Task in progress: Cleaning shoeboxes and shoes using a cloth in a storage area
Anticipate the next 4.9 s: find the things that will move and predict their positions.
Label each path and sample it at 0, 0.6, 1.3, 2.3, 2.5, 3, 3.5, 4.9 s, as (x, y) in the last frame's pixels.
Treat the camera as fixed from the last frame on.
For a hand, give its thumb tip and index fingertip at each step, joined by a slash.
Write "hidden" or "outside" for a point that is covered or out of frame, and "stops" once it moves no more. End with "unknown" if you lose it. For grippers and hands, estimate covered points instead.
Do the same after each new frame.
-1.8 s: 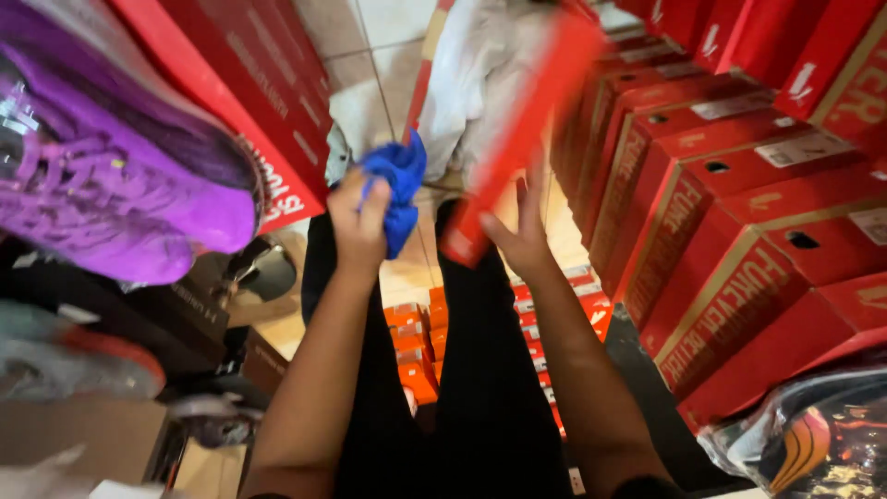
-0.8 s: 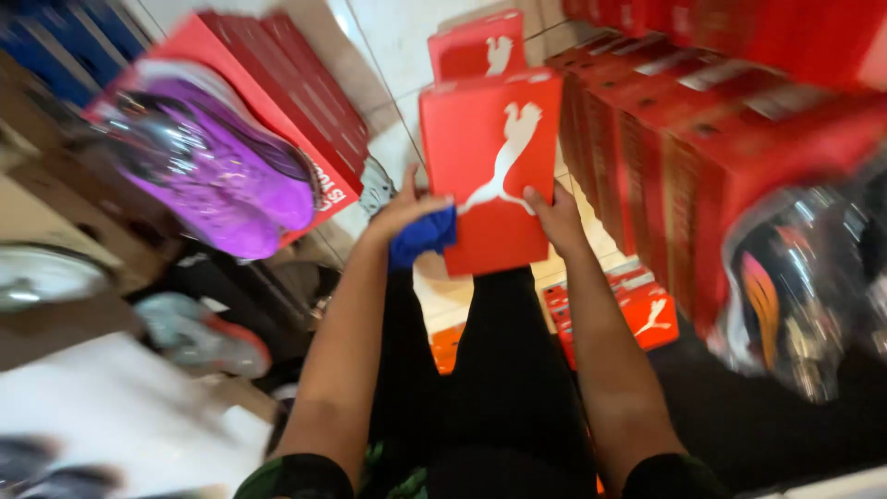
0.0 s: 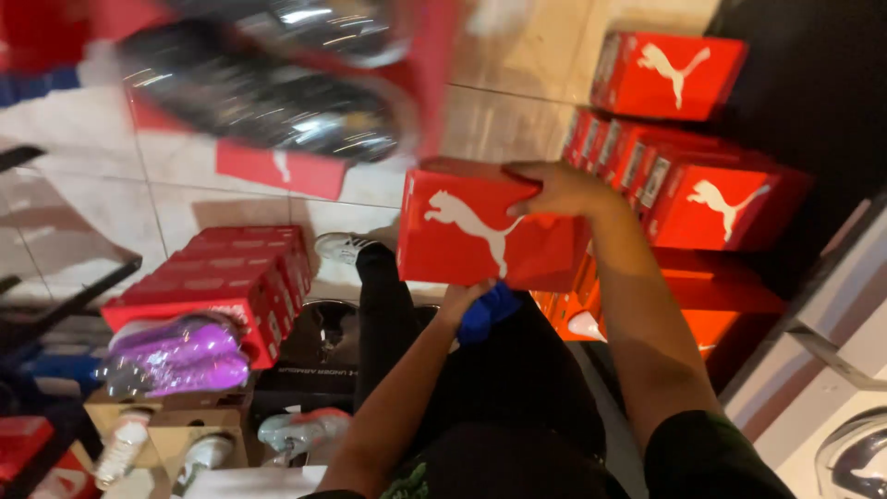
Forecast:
blue cloth: (485, 312) (570, 179) (598, 133) (609, 104) (605, 102) (664, 29) (525, 148) (219, 141)
red Puma shoebox: (492, 229) (617, 75) (622, 79) (674, 94) (668, 99) (678, 66) stops
left hand: (501, 282)/(477, 263) (584, 141)/(572, 131) (614, 108)/(603, 106) (634, 72)/(622, 61) (632, 75)/(627, 62) outside/(653, 12) (517, 134)/(518, 136) (258, 189)/(248, 181)
right hand: (509, 214)/(510, 171) (703, 76)/(768, 59) (668, 93)/(692, 79) (706, 97)/(732, 98) (705, 102)/(730, 105) (675, 55)/(689, 38) (529, 146)/(535, 123) (235, 184)/(212, 157)

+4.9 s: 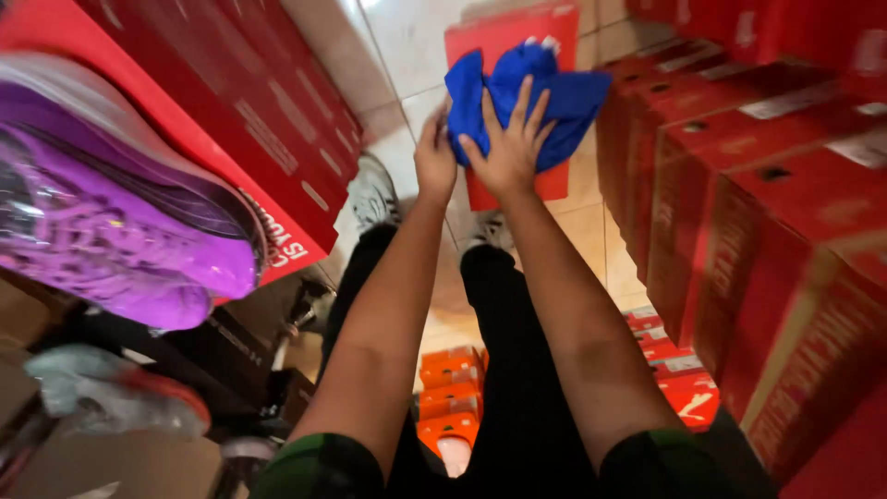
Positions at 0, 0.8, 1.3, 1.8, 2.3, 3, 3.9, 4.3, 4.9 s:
blue cloth: (524, 100) (543, 19) (547, 126) (552, 138) (504, 201) (452, 121) (480, 200) (582, 91) (591, 107)
red Puma shoebox: (516, 111) (520, 112) (523, 96) (513, 108) (528, 107) (522, 99) (498, 118) (531, 119) (532, 113)
left hand: (447, 140)/(447, 116) (480, 104)/(462, 65) (477, 105)/(450, 71) (471, 101)/(450, 71) (484, 97)/(458, 69) (451, 104)/(439, 89) (482, 184)/(475, 178) (582, 82)/(576, 59) (630, 111)/(640, 92)
right hand: (464, 134)/(491, 90) (482, 14)/(502, 13) (505, 160)/(519, 139) (559, 132)/(569, 123) (520, 205)/(491, 186) (511, 148)/(581, 83) (514, 186)/(541, 124) (576, 220)/(630, 153) (608, 223)/(647, 151)

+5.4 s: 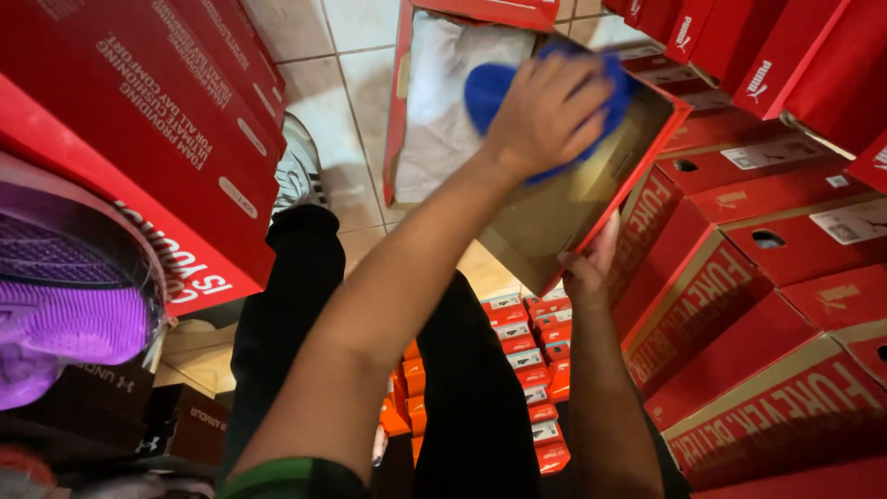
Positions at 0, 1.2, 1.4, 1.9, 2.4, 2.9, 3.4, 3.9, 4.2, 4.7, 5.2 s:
blue cloth: (547, 108) (394, 189) (393, 210) outside outside outside outside (643, 448) (621, 408) (578, 411) (660, 454)
red Puma shoebox: (506, 132) (466, 126) (468, 150) (567, 498) outside outside outside (637, 435) (613, 412) (594, 402) (616, 421)
left hand: (598, 125)/(603, 97) (429, 135)/(399, 87) (425, 155)/(409, 124) outside/(439, 391) outside outside outside (666, 440)/(666, 396) (634, 410)/(641, 377) (597, 405)/(608, 374) (677, 435)/(667, 426)
right hand: (568, 261)/(596, 195) (472, 155)/(503, 122) (486, 182)/(508, 145) outside/(666, 444) outside outside outside (595, 467)/(586, 444) (582, 445)/(571, 429) (580, 405)/(574, 417) (670, 474)/(664, 447)

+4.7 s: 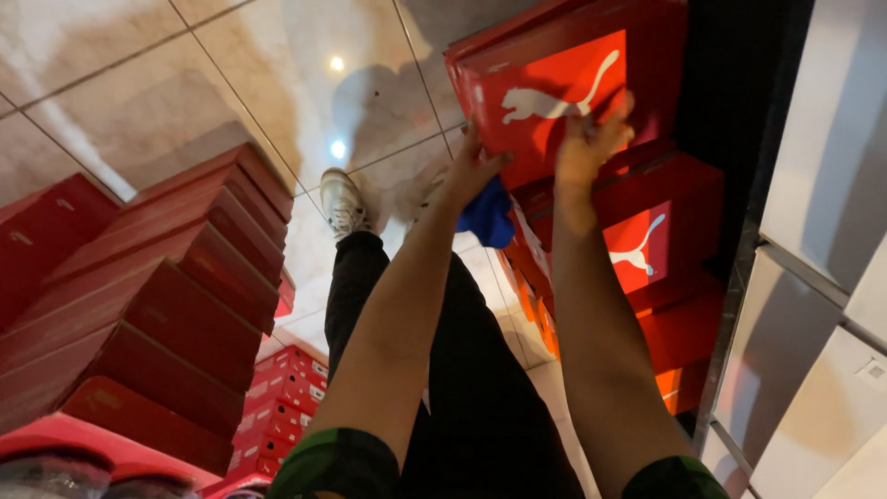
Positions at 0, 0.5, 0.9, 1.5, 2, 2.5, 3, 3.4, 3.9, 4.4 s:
blue cloth: (486, 215) (437, 223) (369, 396) (247, 450) (201, 308) (177, 330) (184, 347) (174, 324) (195, 278) (203, 300)
red Puma shoebox: (230, 290) (230, 290) (230, 290) (230, 290) (230, 290) (215, 284) (219, 273) (223, 280) (209, 300) (203, 314)
left hand: (508, 153)/(475, 108) (404, 188)/(410, 180) (363, 398)/(346, 374) (252, 450)/(248, 439) (220, 319)/(217, 319) (222, 307)/(218, 305) (230, 295)/(229, 292) (229, 302)/(222, 303) (216, 320)/(212, 319) (213, 334)/(207, 338)
right hand: (576, 114)/(624, 103) (442, 243)/(456, 181) (370, 391)/(357, 372) (247, 450)/(227, 442) (228, 317)/(205, 311) (192, 330)/(171, 337) (207, 344)/(190, 353) (201, 324)/(175, 327) (206, 281)/(184, 264) (244, 306)/(218, 306)

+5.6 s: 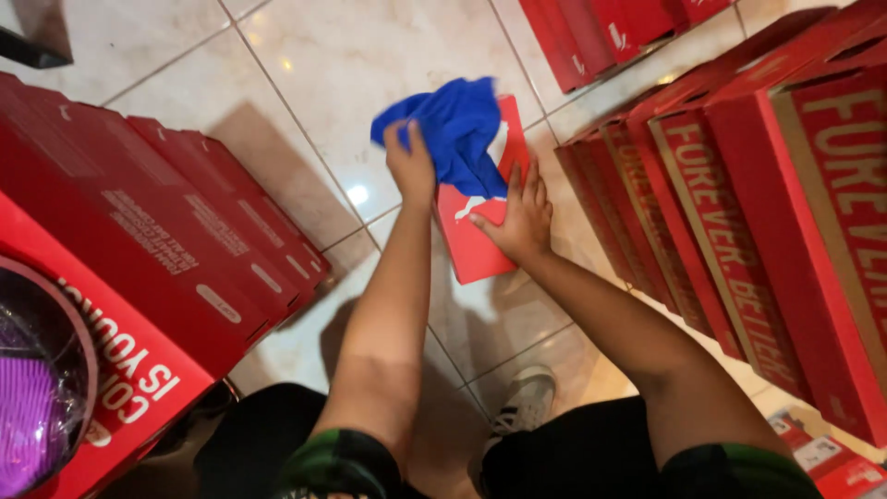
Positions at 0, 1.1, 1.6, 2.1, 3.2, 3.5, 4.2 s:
blue cloth: (450, 132) (488, 246) (549, 185) (517, 274) (514, 129) (446, 102) (477, 94)
red Puma shoebox: (485, 194) (475, 175) (456, 167) (463, 172) (470, 141) (477, 139) (468, 153)
left hand: (416, 127)/(408, 124) (487, 206)/(500, 170) (478, 202)/(465, 155) (459, 161)/(440, 128) (415, 28)/(401, 21) (387, 31)/(376, 29) (377, 41)/(373, 46)
right hand: (471, 219)/(518, 165) (509, 270)/(491, 246) (554, 200)/(562, 197) (502, 252)/(489, 259) (466, 148)/(473, 142) (387, 108)/(399, 98) (421, 116)/(443, 99)

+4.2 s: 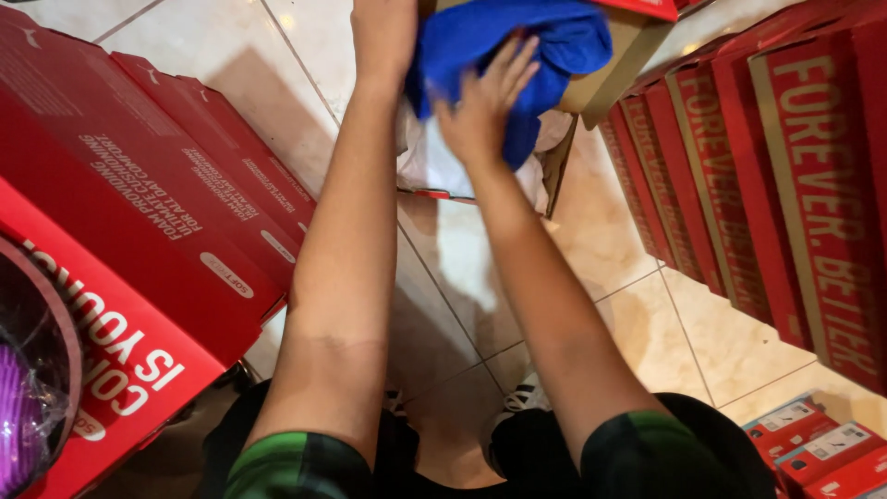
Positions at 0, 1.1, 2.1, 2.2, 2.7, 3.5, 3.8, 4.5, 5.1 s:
blue cloth: (506, 58) (409, 122) (516, 129) (518, 126) (517, 134) outside outside outside outside
red Puma shoebox: (499, 125) (479, 125) (468, 147) (468, 150) (466, 152) outside outside outside outside
left hand: outside/(396, 1) outside/(392, 11) (428, 123)/(381, 93) (426, 121)/(397, 104) (417, 119)/(385, 98) outside/(398, 491) unknown
right hand: (444, 82)/(467, 64) (431, 69)/(413, 73) (532, 99)/(539, 97) (539, 92)/(547, 88) (550, 96)/(552, 105) (797, 493)/(727, 463) outside outside outside

